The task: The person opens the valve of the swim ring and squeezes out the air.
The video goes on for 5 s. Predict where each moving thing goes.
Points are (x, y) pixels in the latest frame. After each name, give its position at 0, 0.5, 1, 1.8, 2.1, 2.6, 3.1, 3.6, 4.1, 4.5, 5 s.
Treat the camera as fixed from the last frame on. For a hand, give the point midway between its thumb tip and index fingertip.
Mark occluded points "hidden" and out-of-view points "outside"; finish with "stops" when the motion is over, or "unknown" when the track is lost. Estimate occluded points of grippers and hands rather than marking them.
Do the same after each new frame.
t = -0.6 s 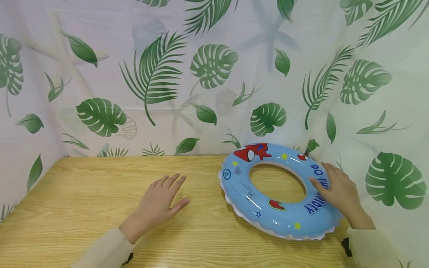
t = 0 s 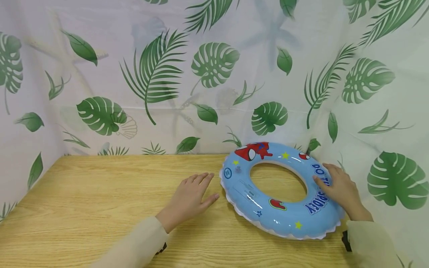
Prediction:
blue Spider-Man swim ring: (282, 191) (282, 191) (282, 190) (278, 192) (275, 192) (267, 193) (254, 194) (239, 195) (222, 196) (211, 195) (204, 196)
left hand: (222, 180) (234, 179) (240, 179) (236, 181) (233, 182) (224, 183) (210, 185) (195, 186) (179, 186) (168, 185) (161, 183)
right hand: (317, 168) (314, 170) (313, 172) (310, 174) (307, 174) (299, 174) (287, 174) (274, 174) (260, 175) (252, 175) (247, 177)

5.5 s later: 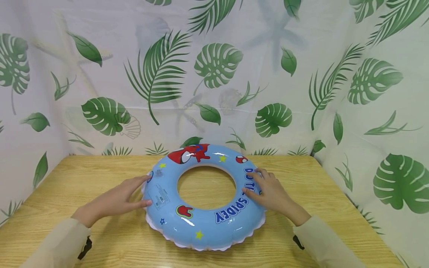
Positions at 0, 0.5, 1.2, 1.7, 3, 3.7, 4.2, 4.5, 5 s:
left hand: (164, 183) (165, 176) (171, 166) (172, 169) (172, 170) stops
right hand: (250, 178) (246, 170) (215, 158) (197, 159) (177, 171) stops

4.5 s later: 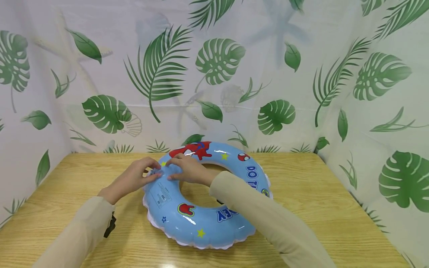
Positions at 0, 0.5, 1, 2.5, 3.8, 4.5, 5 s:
left hand: (172, 169) (172, 171) (173, 172) (175, 176) (176, 179) stops
right hand: (178, 169) (178, 170) (178, 172) (180, 175) (202, 165) (238, 163) (239, 167)

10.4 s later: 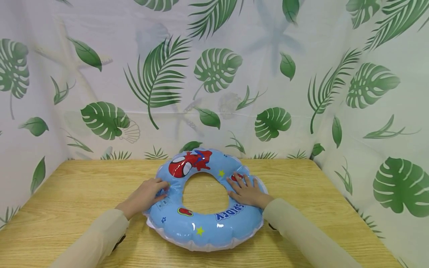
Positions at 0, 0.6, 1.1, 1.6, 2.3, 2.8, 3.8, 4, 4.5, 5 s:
left hand: (180, 189) (180, 189) (179, 190) (179, 190) (177, 189) (181, 183) (199, 203) stops

